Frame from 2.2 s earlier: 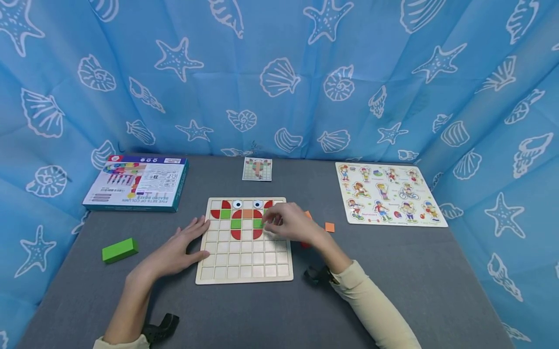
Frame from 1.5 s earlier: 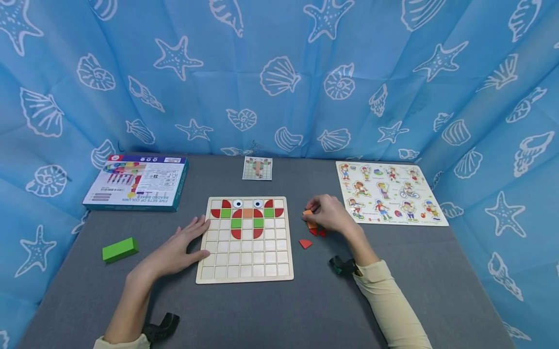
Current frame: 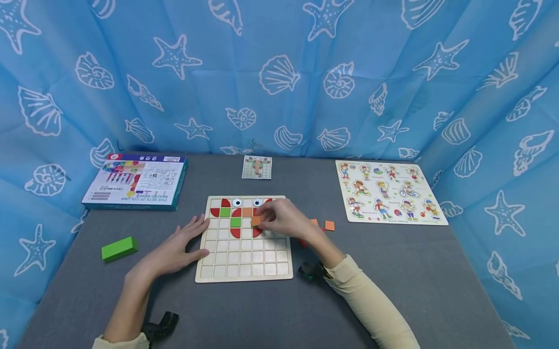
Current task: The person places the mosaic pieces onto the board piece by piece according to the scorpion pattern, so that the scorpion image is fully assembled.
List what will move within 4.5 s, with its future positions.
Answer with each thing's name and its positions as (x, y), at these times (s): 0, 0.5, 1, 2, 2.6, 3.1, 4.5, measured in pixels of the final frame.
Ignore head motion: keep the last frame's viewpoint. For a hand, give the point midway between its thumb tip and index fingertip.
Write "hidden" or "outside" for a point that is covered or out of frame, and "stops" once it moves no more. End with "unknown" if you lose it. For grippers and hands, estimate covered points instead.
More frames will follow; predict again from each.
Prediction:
orange square tile: (314, 223) (314, 223) (314, 223) (312, 223) (308, 221) (303, 219) (246, 233)
right hand: (263, 222) (253, 224) (259, 225) (317, 224) (312, 222) (306, 222) (252, 237)

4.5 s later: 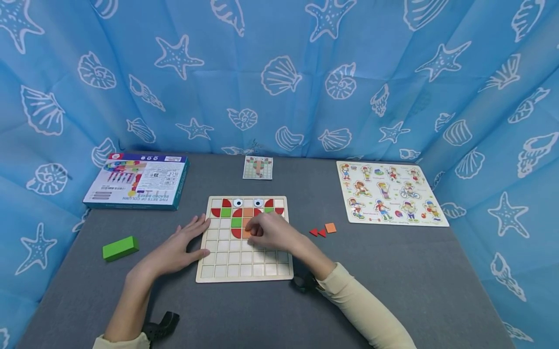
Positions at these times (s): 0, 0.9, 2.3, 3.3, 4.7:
orange square tile: (330, 228) hidden (276, 236) (247, 245) (246, 245)
right hand: (253, 237) (320, 227) (283, 237) (254, 248) (300, 248)

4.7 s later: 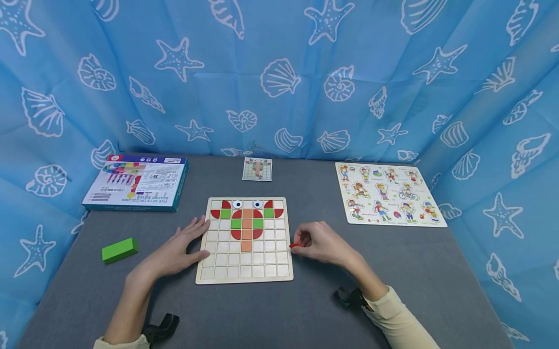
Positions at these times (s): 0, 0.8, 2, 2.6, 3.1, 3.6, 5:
red quarter-circle tile: (296, 245) (261, 250) (247, 258) stops
red triangle tile: (313, 233) (313, 233) (313, 233) (313, 234) (313, 234) (302, 235) (257, 259)
right hand: (299, 249) (262, 255) (253, 260) (298, 239) (319, 234) (309, 235) (263, 259)

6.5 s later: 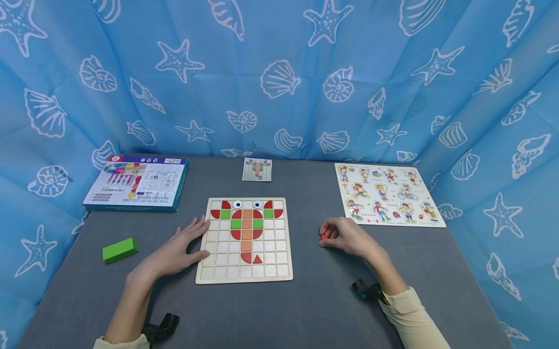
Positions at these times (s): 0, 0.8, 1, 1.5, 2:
red triangle tile: (324, 237) (273, 266) (261, 270) (256, 270) (256, 271)
right hand: (326, 241) (281, 264) (268, 269) (263, 271) (262, 271)

